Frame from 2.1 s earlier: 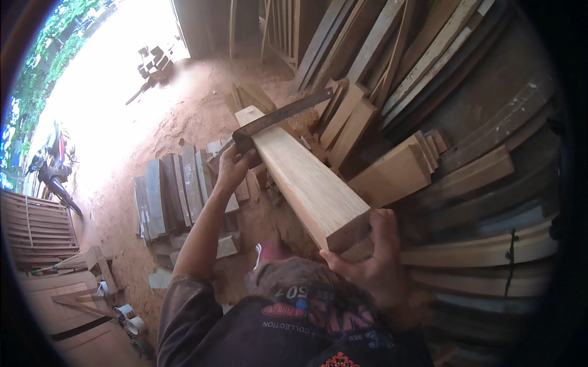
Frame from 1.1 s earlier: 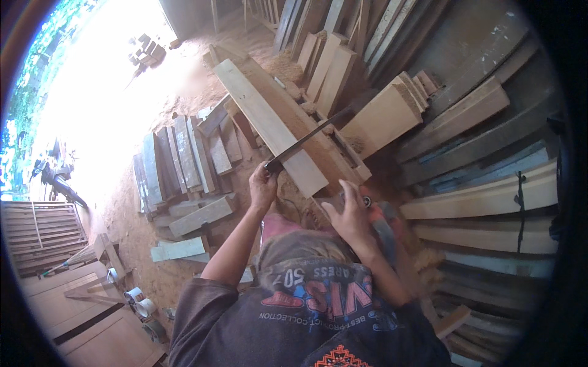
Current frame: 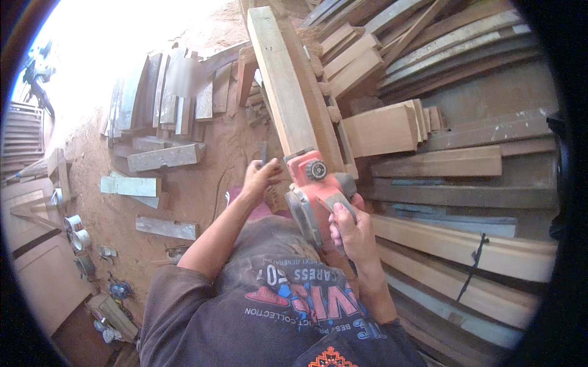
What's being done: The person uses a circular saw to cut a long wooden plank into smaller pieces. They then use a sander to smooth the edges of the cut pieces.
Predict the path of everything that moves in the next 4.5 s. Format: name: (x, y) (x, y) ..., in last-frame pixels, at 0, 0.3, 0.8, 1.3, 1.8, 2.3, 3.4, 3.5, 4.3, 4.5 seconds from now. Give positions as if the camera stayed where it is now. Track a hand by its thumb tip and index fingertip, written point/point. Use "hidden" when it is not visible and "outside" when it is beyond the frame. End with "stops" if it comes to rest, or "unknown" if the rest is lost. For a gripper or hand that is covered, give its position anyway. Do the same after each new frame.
metal try square: (265, 154) (273, 154) (274, 157) (273, 155) (278, 160) (274, 155) (269, 148) (269, 147) (271, 116) (273, 115)
red electric planer: (319, 195) (312, 166) (290, 92) (321, 191) (293, 107) (291, 85) (298, 122) (298, 117) (256, 2) (273, 7)
left hand: (272, 157)/(269, 160) (286, 157)/(282, 162) (287, 160)/(282, 166) (287, 160)/(287, 167) (292, 168)/(284, 169) (289, 164)/(283, 168) (285, 160)/(278, 158) (285, 157)/(277, 156) (296, 136)/(276, 134) (298, 135)/(278, 134)
right hand: (337, 203)/(331, 221) (330, 166)/(325, 188) (300, 63)/(293, 88) (341, 196)/(333, 215) (308, 77)/(305, 105) (311, 60)/(297, 85) (315, 102)/(312, 129) (313, 95)/(310, 123) outside outside

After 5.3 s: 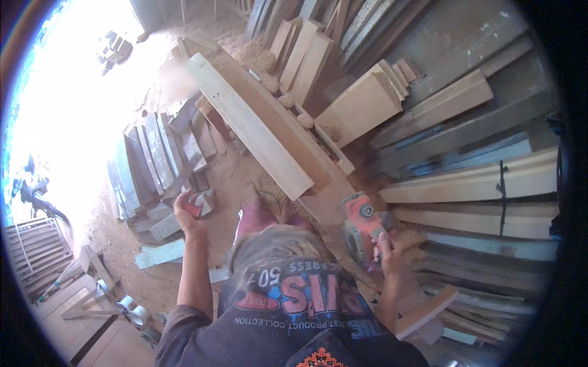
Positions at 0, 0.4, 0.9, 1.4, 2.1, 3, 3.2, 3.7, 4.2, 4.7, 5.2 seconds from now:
pale wooden beam: (250, 125) (250, 125) (241, 123) (235, 118) (232, 119) (230, 69) (228, 69) (219, 83) (216, 85) (220, 90) (222, 97)
metal try square: (190, 197) (179, 155) (288, 157) (283, 135) (225, 76) (166, 125) (179, 194) (190, 209) (183, 199) (146, 96) (235, 63)
red electric planer: (367, 229) (359, 225) (361, 214) (361, 214) (361, 214) (361, 214) (361, 214) hidden hidden hidden hidden
left hand: (181, 194)/(185, 188) (196, 198)/(187, 183) (264, 190)/(262, 179) (256, 180)/(257, 174) (208, 119)/(208, 113) (185, 157)/(183, 154) (195, 207)/(194, 208) (205, 223)/(204, 224) (197, 216)/(196, 216) (143, 168)/(144, 157) (199, 136)/(198, 119)
right hand: (382, 233)/(374, 242) (367, 223)/(379, 213) (280, 190)/(297, 171) (273, 186)/(295, 164) (259, 191)/(285, 162) (240, 103)/(275, 60) (235, 98)/(271, 56) (212, 130)/(250, 80) (207, 138)/(247, 88) (209, 146)/(250, 93) (211, 156)/(257, 111)

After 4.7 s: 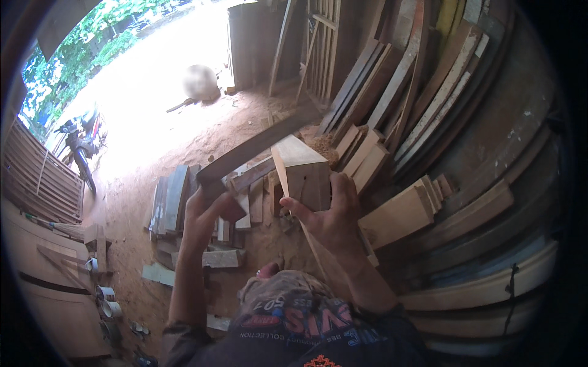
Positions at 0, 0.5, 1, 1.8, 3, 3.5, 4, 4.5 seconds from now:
pale wooden beam: (299, 170) (297, 175) (301, 181) (308, 202) stops
metal try square: (250, 150) (321, 156) (333, 185) (244, 251) (309, 260) (311, 262) (301, 250) (301, 248)
red electric planer: hidden hidden hidden (369, 309) (334, 262) (315, 224) (334, 255) (336, 260)
left hand: (227, 197)/(228, 191) (283, 194)/(282, 183) (297, 223)/(295, 211) (246, 256)/(243, 257) (320, 262)/(315, 267) (323, 264)/(315, 268) (314, 251)/(310, 258) (314, 249)/(312, 256)
right hand: (286, 203)/(325, 179) (286, 210)/(325, 192) (304, 233)/(337, 215) (363, 302)/(380, 290) (348, 261)/(348, 280) (325, 205)/(327, 227) (351, 251)/(345, 268) (354, 261)/(352, 281)

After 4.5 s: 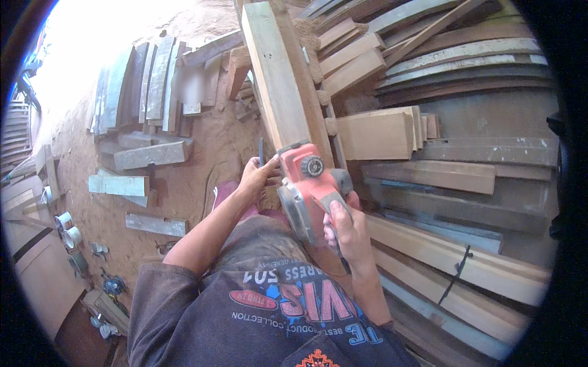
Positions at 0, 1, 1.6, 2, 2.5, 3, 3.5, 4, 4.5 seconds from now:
pale wooden beam: (279, 87) (279, 87) (279, 87) (279, 87) (279, 87) (279, 87) (273, 99) (276, 95) (275, 94)
metal try square: (261, 151) (251, 118) (262, 106) (263, 104) (182, 149) (160, 82) (278, 54) (280, 51) (273, 27)
red electric planer: (312, 193) (278, 63) outside (313, 59) (342, 248) (332, 253) (338, 249) stops
left hand: (277, 156)/(272, 162) (273, 123)/(266, 127) (285, 123)/(269, 126) (286, 115)/(272, 117) (180, 153)/(184, 156) (165, 125)/(165, 110) (241, 75)/(241, 65) (238, 69)/(241, 68) (237, 46)/(238, 39)
right hand: (336, 202)/(327, 224) (299, 47)/(297, 77) outside (367, 58)/(336, 76) (355, 258)/(341, 265) (337, 259)/(337, 260) (276, 187)/(309, 170) (274, 195)/(315, 173) (284, 194)/(315, 177)

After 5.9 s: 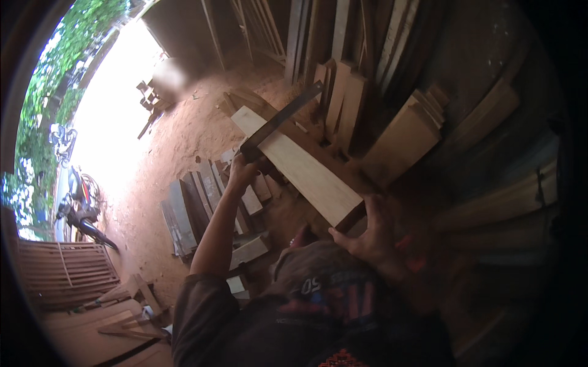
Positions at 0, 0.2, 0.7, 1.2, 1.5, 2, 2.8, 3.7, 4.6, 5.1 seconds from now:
pale wooden beam: (296, 165) (295, 158) (293, 137) (275, 138) (273, 139) (274, 140) (279, 133) (307, 169) stops
metal try square: (276, 122) (271, 115) (230, 128) (245, 260) (247, 249) (249, 242) (256, 243) (235, 240) (304, 155) (309, 154)
left hand: (263, 159)/(263, 158) (261, 151)/(261, 148) (246, 157)/(247, 153) (258, 264)/(260, 266) (261, 259)/(262, 261) (260, 254)/(262, 255) (268, 253)/(268, 256) (252, 253)/(250, 252) (284, 187)/(285, 180) (293, 182)/(290, 176)
right hand: (337, 229)/(356, 196) (330, 215)/(354, 181) (303, 181)/(332, 139) (267, 183)/(301, 136) (265, 190)/(300, 145) (264, 190)/(301, 145) (269, 185)/(307, 142) (349, 237)/(367, 210) (424, 275)/(424, 277) (434, 250)/(419, 261)

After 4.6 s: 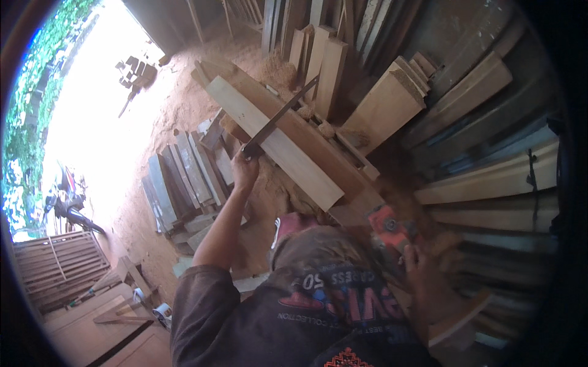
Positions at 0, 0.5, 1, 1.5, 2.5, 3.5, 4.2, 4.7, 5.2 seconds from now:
metal try square: (276, 119) (281, 117) (280, 116) (239, 80) (214, 99) (188, 172) hidden hidden (244, 209)
red electric planer: (393, 239) (389, 218) (339, 192) (312, 165) (257, 117) (208, 70) (398, 203) (392, 215) (391, 222)
left hand: (256, 153)/(256, 146) (264, 148)/(261, 141) (261, 144)/(259, 140) (225, 110)/(225, 105) (213, 125)/(213, 123) (199, 198)/(197, 200) (239, 228)/(242, 231) (255, 197)/(255, 202) (244, 212)/(244, 219)
right hand: (405, 248)/(406, 250) (415, 221)/(399, 233) (356, 195)/(360, 212) (328, 168)/(334, 188) (264, 109)/(276, 128) (198, 51)/(206, 64) (407, 209)/(400, 214) (387, 216)/(384, 204) (387, 201)/(400, 194)

